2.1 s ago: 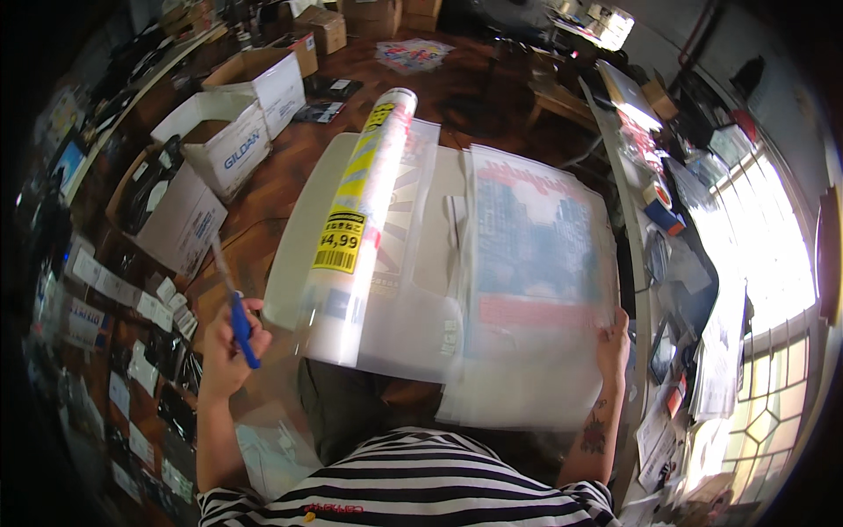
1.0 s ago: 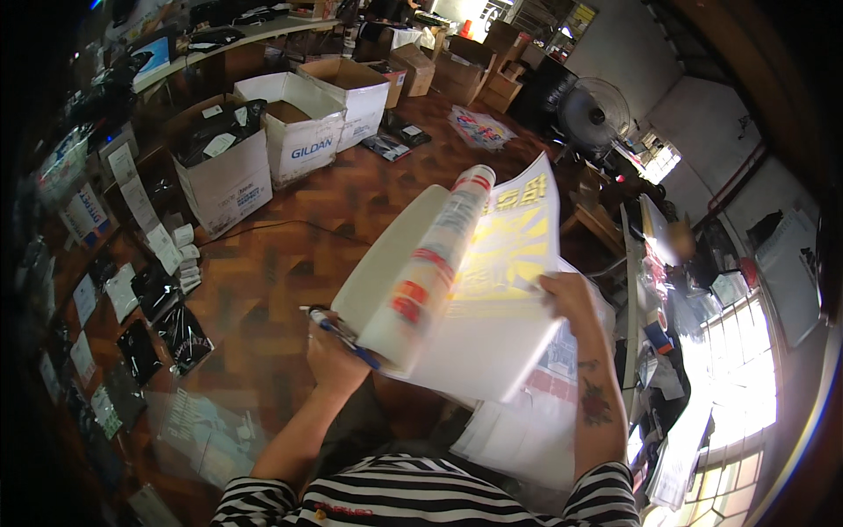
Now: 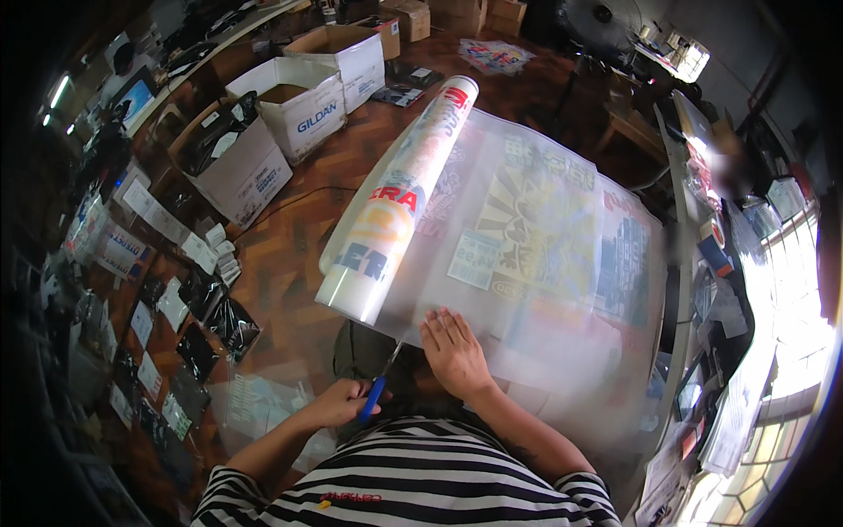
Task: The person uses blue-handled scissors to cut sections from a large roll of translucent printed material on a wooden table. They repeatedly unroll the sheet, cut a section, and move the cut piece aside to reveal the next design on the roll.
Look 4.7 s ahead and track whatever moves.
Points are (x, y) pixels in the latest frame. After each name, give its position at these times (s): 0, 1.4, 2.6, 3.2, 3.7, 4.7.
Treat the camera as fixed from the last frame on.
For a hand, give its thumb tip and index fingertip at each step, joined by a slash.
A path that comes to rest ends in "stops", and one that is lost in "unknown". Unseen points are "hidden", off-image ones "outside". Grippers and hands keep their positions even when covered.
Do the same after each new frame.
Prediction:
blue-handled scissors: (379, 385) (435, 249) (471, 102) (305, 270) (313, 288) (345, 284)
film sheet with yellow cat print: (516, 244) (516, 244) (516, 255) (577, 296) (584, 275) (584, 275)
left hand: (380, 412)/(381, 402) (439, 262)/(436, 271) (476, 119)/(475, 118) (315, 305)/(307, 279) (317, 297)/(308, 274) (338, 298)/(332, 265)
right hand: (431, 347)/(427, 322) (425, 357)/(422, 334) (566, 310)/(596, 309) (630, 355)/(645, 366) (490, 400)/(476, 369) (432, 213)/(435, 231)

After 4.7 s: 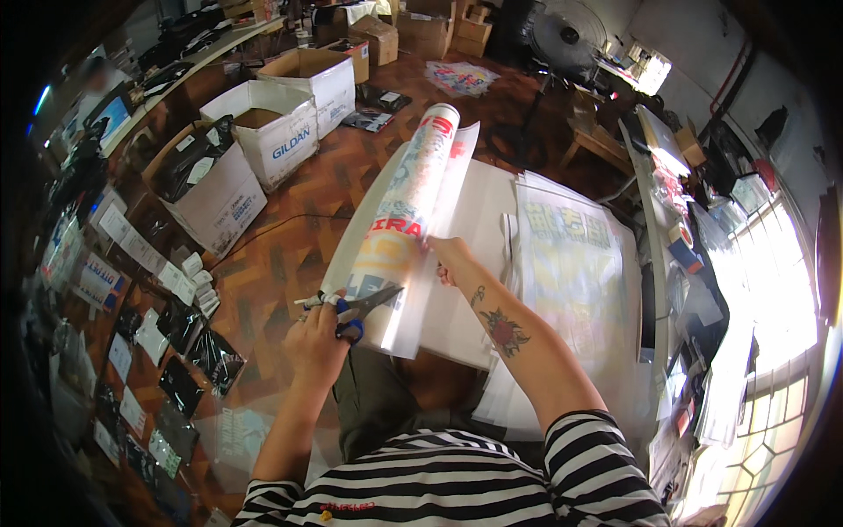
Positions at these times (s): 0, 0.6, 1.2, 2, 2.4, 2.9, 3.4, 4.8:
blue-handled scissors: (353, 311) (327, 339) (384, 432) (426, 369) (450, 308) (479, 222) (498, 125) (393, 349)
roll of translucent printed film: (403, 221) (412, 235) (417, 229) (417, 229) (417, 229) (417, 229) (417, 229) (433, 231)
film sheet with Nekojira monster print: hidden (536, 272) (520, 277) stops
left hand: (345, 325)/(340, 293) (351, 331)/(312, 313) (376, 454)/(365, 444) (434, 386)/(429, 394) (458, 318)/(451, 330) (489, 225)/(482, 235) (502, 130)/(497, 137) (371, 349)/(383, 317)
right hand: (427, 238)/(429, 256) (605, 287)/(602, 302) (448, 384)/(449, 356) (445, 391)/(442, 369) (445, 390)/(441, 370) (453, 382)/(450, 376) (499, 356)/(500, 344) (456, 263)/(458, 272)

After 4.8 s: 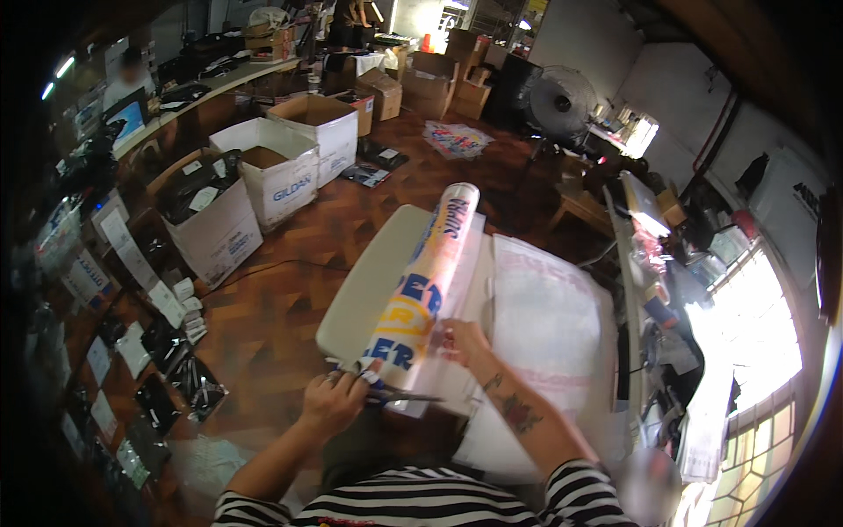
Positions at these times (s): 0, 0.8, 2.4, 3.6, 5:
blue-handled scissors: (382, 393) (316, 359) (381, 450) (438, 335) (466, 258)
roll of translucent printed film: (421, 290) (395, 281) (411, 276) stops
film sheet with Super Car Killer print: hidden (514, 309) (497, 335) stops
left hand: (360, 391)/(375, 363) (321, 363)/(309, 347) (386, 472)/(386, 468) (443, 342)/(436, 352) (475, 261)/(468, 269)
right hand: (441, 320)/(442, 329) (582, 332)/(580, 346) (424, 425)/(420, 407) stops

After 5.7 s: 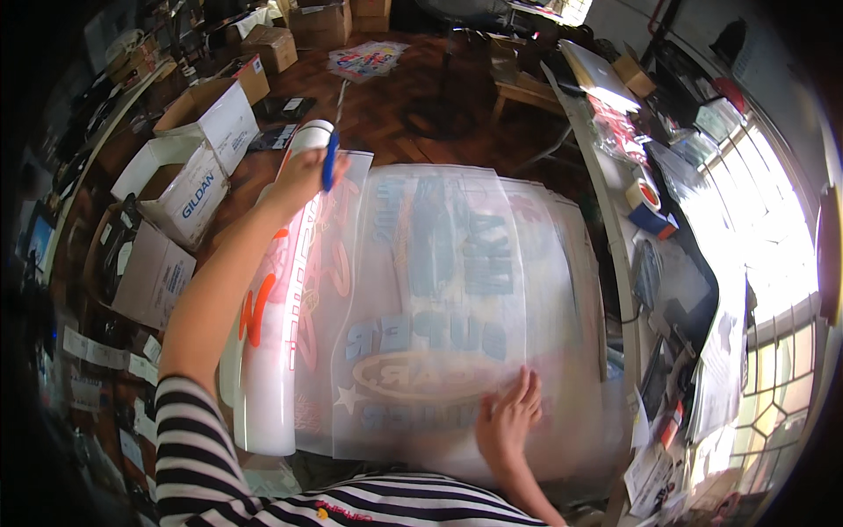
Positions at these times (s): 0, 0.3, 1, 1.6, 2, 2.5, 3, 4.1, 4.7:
blue-handled scissors: (332, 148) (236, 343) (243, 419) (275, 416) (253, 406) (240, 400) (342, 489) (343, 379) (351, 274)
roll of translucent printed film: (277, 283) (277, 283) (277, 283) (292, 269) (300, 271) (300, 259) (275, 269) stops
film sheet with Super Car Killer print: (428, 310) (436, 312) (503, 297) (553, 297) stops
film sheet with orange Tokyo print: hidden hidden hidden hidden (351, 285) (445, 255) (435, 305) stops
left hand: (343, 159)/(336, 171) (244, 357)/(235, 360) (259, 443)/(232, 420) (280, 431)/(256, 420) (258, 416)/(240, 409) (251, 413)/(227, 402) (342, 509)/(341, 498) (356, 388)/(357, 395) (366, 276)/(365, 287)
right hand: (491, 400)/(528, 369) (526, 364)/(539, 339) (602, 385)/(603, 370) (323, 287)/(333, 304) (344, 244)/(348, 248) (538, 299)/(543, 301) (365, 445)/(354, 425) (364, 445)/(355, 429) (365, 453)/(359, 442)

